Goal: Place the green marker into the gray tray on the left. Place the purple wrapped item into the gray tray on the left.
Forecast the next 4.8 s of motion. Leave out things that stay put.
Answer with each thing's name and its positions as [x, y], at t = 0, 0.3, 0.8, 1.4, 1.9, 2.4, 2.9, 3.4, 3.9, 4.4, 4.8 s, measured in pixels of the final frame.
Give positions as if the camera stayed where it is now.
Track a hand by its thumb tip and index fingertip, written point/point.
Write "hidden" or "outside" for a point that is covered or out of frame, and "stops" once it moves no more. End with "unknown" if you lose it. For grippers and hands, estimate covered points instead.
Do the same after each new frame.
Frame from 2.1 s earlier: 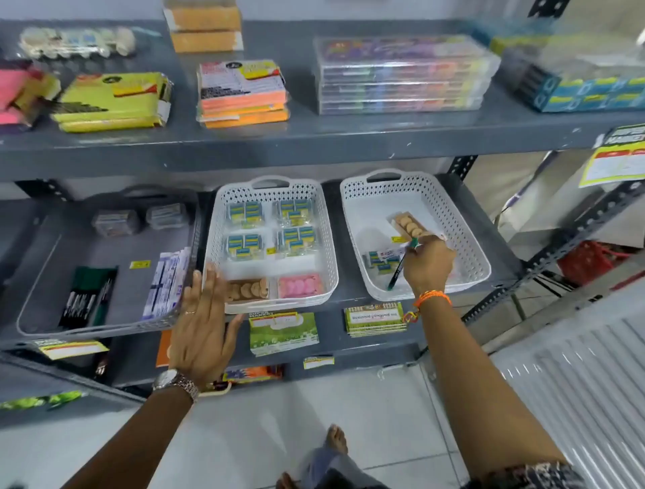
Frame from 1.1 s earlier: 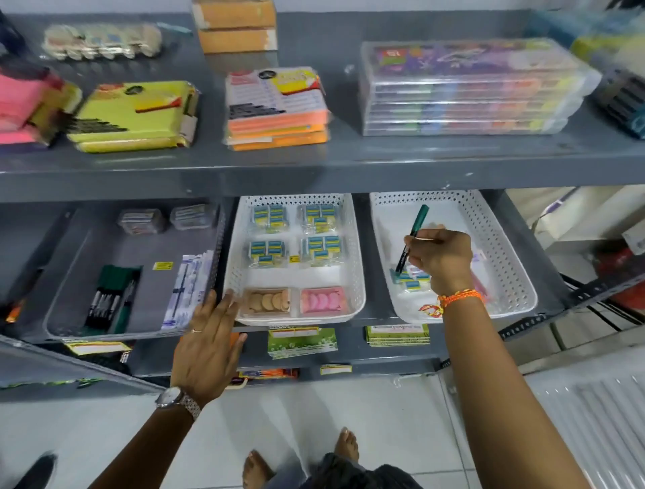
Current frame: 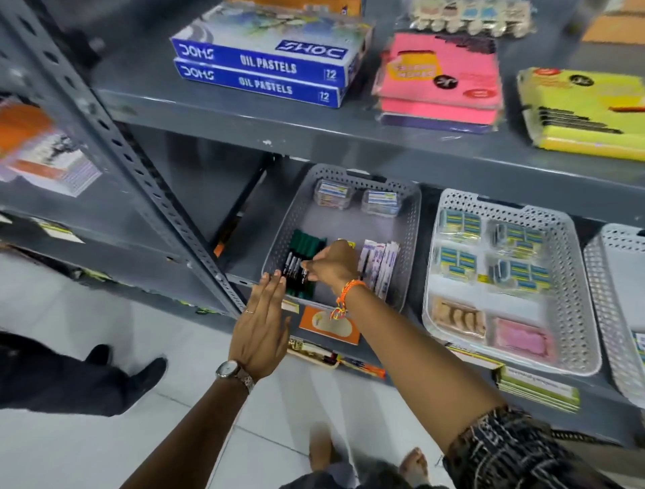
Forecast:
green marker: [306, 276] [316, 273] [317, 266] stops
long purple and white wrapped item: outside outside outside outside outside outside [426, 249] [366, 271] [376, 271] stops
left hand: [283, 316]/[280, 277] [288, 315]/[282, 277] [358, 325]/[354, 286] [391, 334]/[383, 292] [388, 335]/[382, 294] [382, 334]/[376, 294] [335, 320]/[322, 286] [334, 320]/[326, 284] [361, 325]/[352, 286] [398, 337]/[390, 292] [396, 335]/[389, 294]
right hand: [302, 264]/[313, 267] [320, 260]/[326, 262] [511, 265]/[512, 256] outside outside outside [431, 233]/[447, 207] [365, 260]/[378, 231] [424, 246]/[439, 230] [632, 335]/[636, 312] outside

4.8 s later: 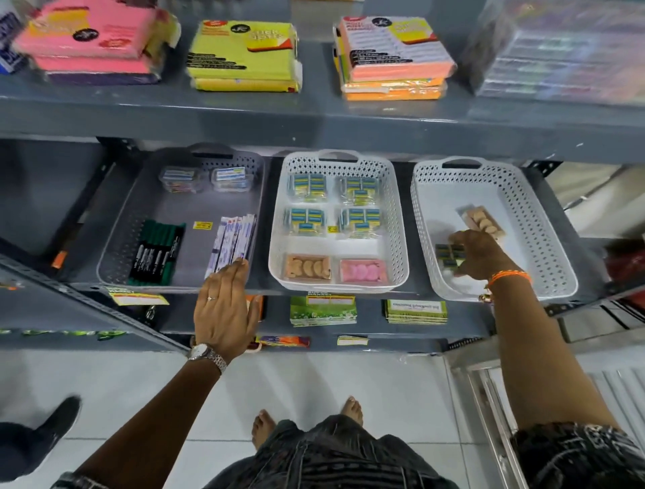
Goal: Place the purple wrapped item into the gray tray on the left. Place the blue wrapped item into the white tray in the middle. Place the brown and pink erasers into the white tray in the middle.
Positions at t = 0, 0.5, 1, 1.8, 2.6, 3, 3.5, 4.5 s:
blue and yellow wrapped pack: [450, 257] [455, 238] [412, 216] [302, 217] stops
brown eraser pack: [483, 224] [483, 224] [483, 224] [483, 224] [479, 219] [463, 215] [401, 216] [311, 261]
right hand: [453, 277]/[453, 243] [457, 262]/[461, 229] [406, 239]/[413, 207] [308, 232]/[309, 203] [470, 238]/[497, 231] [452, 228]/[470, 221] [397, 239]/[415, 213] [368, 238]/[374, 217]

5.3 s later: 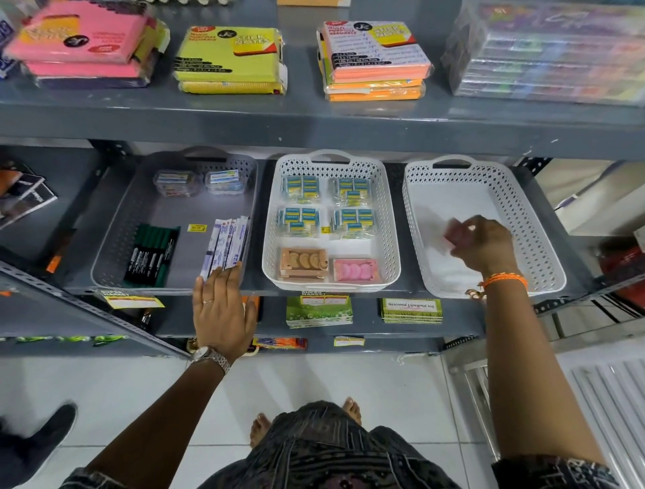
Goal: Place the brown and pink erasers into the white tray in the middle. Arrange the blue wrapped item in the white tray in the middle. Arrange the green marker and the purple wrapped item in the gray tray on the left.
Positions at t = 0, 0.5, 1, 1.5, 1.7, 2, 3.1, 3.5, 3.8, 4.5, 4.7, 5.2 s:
pink eraser pack: [460, 234] [350, 257] [348, 262] [347, 263] [347, 264] [346, 264] [357, 264] stops
left hand: [249, 296]/[233, 264] [248, 297]/[232, 263] [260, 270]/[246, 243] [311, 279]/[322, 247] [306, 278]/[319, 256] [305, 279]/[318, 258] [299, 241]/[303, 213] [302, 243]/[307, 208] [301, 244]/[309, 207] [141, 261]/[145, 252] [124, 258]/[135, 250] [104, 271]/[115, 253]
right hand: [451, 251]/[466, 233] [367, 272]/[348, 246] [361, 283]/[346, 251] [357, 281]/[348, 261] [355, 281]/[350, 263] [352, 280]/[347, 260] [355, 243]/[349, 215] [355, 243]/[346, 210] [354, 244]/[346, 210] [221, 219]/[218, 206] [193, 246]/[178, 242] [180, 263]/[164, 260]

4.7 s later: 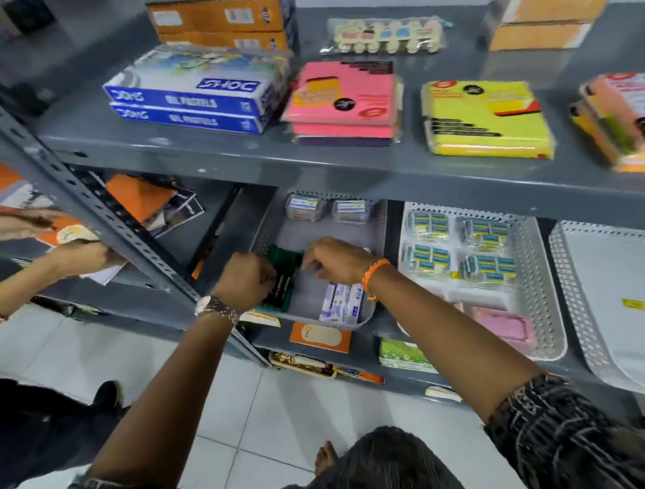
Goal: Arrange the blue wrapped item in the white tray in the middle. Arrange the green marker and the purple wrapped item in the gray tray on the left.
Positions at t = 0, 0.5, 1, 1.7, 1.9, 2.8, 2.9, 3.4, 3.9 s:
long purple and white wrapped item: [341, 299] [341, 299] [341, 299] [341, 299] [341, 299] [341, 299] [341, 299] [344, 281] [342, 282]
left hand: [262, 280]/[270, 272] [242, 288]/[250, 271] [244, 290]/[255, 283] [244, 287]/[258, 277] [245, 287]/[258, 277] [259, 272]/[253, 253] [285, 273]/[286, 257] [342, 311]/[321, 278] [340, 311]/[324, 284]
right hand: [321, 275]/[306, 269] [304, 289]/[290, 284] [296, 290]/[289, 284] [287, 278]/[298, 272] [284, 277]/[296, 267] [347, 239]/[344, 236] [352, 238]/[347, 233] [359, 268]/[348, 246] [359, 266]/[346, 249]

